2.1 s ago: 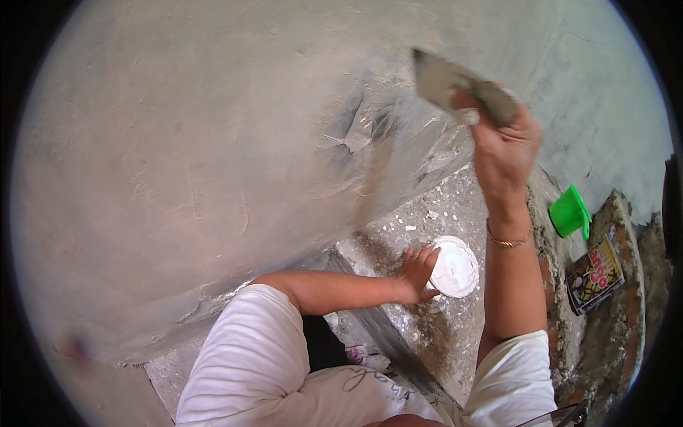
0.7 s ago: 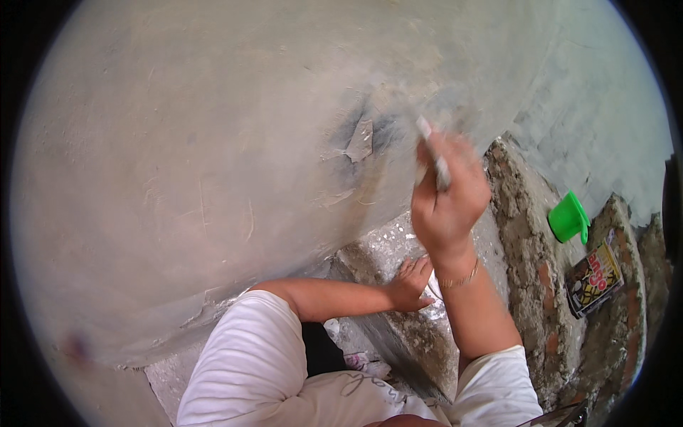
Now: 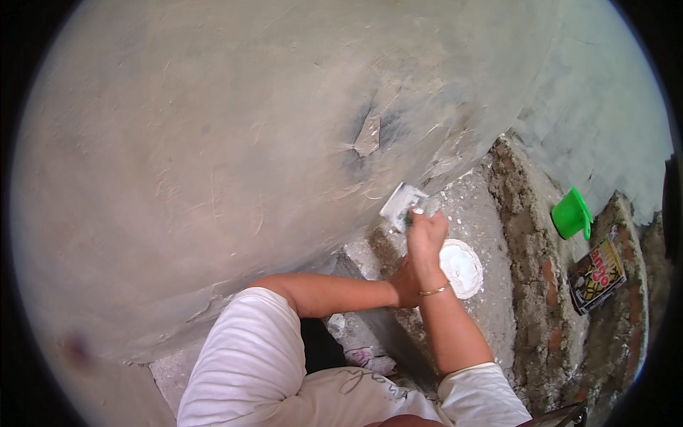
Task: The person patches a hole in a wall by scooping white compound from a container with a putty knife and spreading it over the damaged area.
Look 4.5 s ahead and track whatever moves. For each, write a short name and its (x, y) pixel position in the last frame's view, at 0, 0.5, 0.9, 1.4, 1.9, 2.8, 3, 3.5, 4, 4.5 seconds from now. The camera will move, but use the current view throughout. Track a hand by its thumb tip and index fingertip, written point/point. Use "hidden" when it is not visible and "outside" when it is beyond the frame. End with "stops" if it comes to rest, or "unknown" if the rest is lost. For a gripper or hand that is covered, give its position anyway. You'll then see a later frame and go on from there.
flat putty knife: (406, 207) (393, 189) (395, 153) (400, 144) (405, 138) (383, 211) (360, 207) (346, 221) (391, 211) (389, 198)
left hand: (437, 290)/(437, 263) (432, 304)/(438, 264) unknown
right hand: (414, 206)/(411, 204) (393, 201)/(393, 190) (392, 188)/(396, 160) (402, 182)/(407, 141) (402, 178)/(409, 133) (379, 214)/(378, 204) (359, 219)/(359, 205) (347, 226)/(349, 209) (385, 216)/(385, 208) (394, 207)/(392, 195)

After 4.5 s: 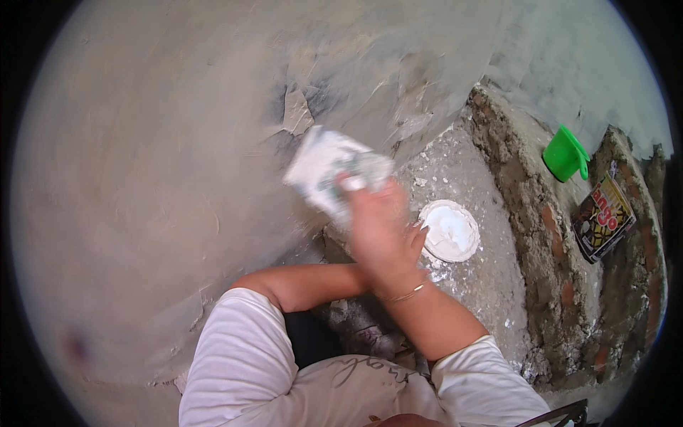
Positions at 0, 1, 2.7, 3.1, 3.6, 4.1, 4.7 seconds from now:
flat putty knife: (333, 171) (231, 252) (396, 108) (409, 133) (383, 145) (303, 125) (299, 136)
left hand: (425, 270)/(423, 229) (436, 246)/(434, 220) (405, 262)/(394, 218) (402, 261)/(391, 220) (397, 265)/(389, 225) (397, 268)/(398, 238) (400, 268)/(406, 252)
right hand: (338, 179)/(337, 166) (263, 257)/(236, 245) (402, 114)/(403, 105) (409, 153)/(407, 134) (387, 150)/(385, 134) (320, 170)/(307, 131) (312, 183)/(296, 148)

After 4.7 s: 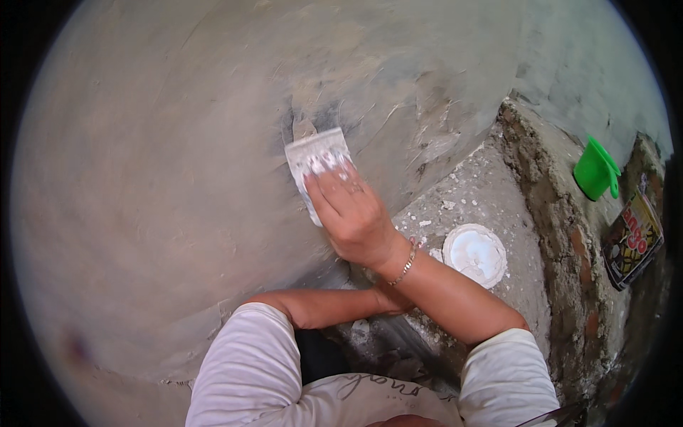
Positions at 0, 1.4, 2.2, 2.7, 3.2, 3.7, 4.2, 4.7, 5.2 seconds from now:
flat putty knife: (319, 162) (387, 182) (436, 109) (425, 129) (431, 126) (428, 110) (407, 129) (435, 106) (489, 112)
left hand: (427, 294)/(433, 277) (424, 298)/(424, 257) stops
right hand: (333, 209)/(316, 175) (403, 208)/(386, 180) (446, 135)/(437, 107) (432, 152)/(427, 130) (441, 123)/(442, 111) (430, 111)/(430, 100) (422, 121)/(423, 109) (442, 104)/(442, 94) (482, 117)/(484, 112)

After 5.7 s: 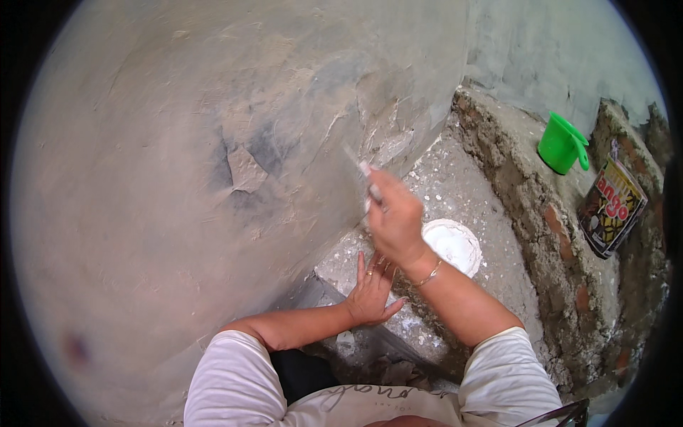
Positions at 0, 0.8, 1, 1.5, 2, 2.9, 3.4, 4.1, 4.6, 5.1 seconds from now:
flat putty knife: (363, 173) (463, 248) (494, 272) (483, 287) (474, 278) (471, 333) (492, 391) (573, 347) (584, 315) (588, 327)
left hand: (400, 303)/(390, 260) (401, 300)/(387, 260) (400, 300)/(388, 262) (396, 306)/(386, 263) (397, 311)/(384, 267) (386, 312)/(375, 274) (400, 311)/(382, 276) (409, 343)/(404, 349) (386, 358)/(381, 376) (389, 341)/(384, 357)
right hand: (377, 186)/(370, 159) (472, 258)/(469, 243) (502, 279)/(501, 269) (491, 293)/(489, 285) (484, 284)/(483, 275) (482, 334)/(479, 330) (501, 393)/(498, 385) (581, 347)/(574, 338) (593, 319)/(583, 304) (596, 336)/(588, 321)

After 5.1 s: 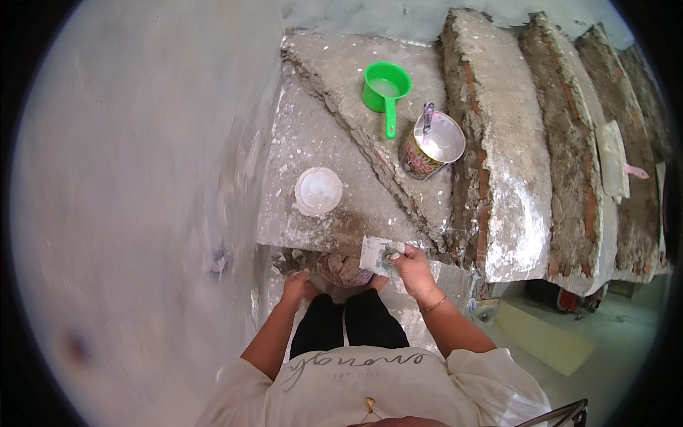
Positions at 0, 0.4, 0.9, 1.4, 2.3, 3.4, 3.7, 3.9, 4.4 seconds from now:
flat putty knife: (382, 256) (412, 243) (398, 258) (356, 214) (344, 183) (338, 193) (338, 194) (332, 193) (325, 200)
left hand: (306, 269)/(310, 274) (322, 265)/(327, 273) (330, 266)/(330, 271) (300, 234)/(297, 236) (323, 221)/(304, 216) (309, 214)/(303, 214) (306, 208)/(303, 210) stops
right hand: (388, 261)/(383, 252) (419, 246)/(414, 237) (404, 256)/(400, 250) (361, 215)/(356, 209) (348, 179)/(349, 170) (343, 188)/(344, 175) (343, 192)/(348, 178) (336, 190)/(340, 177) (329, 197)/(333, 184)

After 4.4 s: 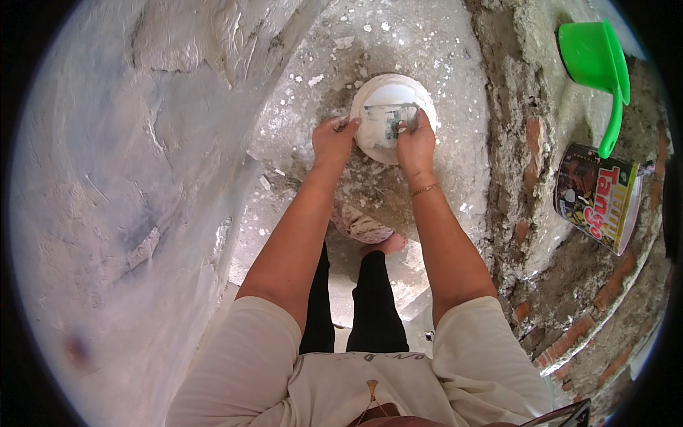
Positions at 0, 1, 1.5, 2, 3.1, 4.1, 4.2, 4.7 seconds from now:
flat putty knife: (391, 125) (351, 69) (326, 0) (212, 46) outside (245, 11) (316, 25) outside
left hand: (357, 119)/(351, 121) (341, 177)/(282, 138) (345, 191)/(298, 140) (346, 198)/(296, 138) (333, 190)/(301, 144) (309, 179)/(295, 141) (308, 177)/(297, 142) (317, 172)/(297, 135)
right hand: (401, 123)/(415, 107) (376, 93)/(377, 64) (314, 35)/(339, 2) (225, 70)/(233, 10) (315, 12)/outside (264, 57)/(268, 3) (297, 57)/(310, 20) (222, 30)/outside

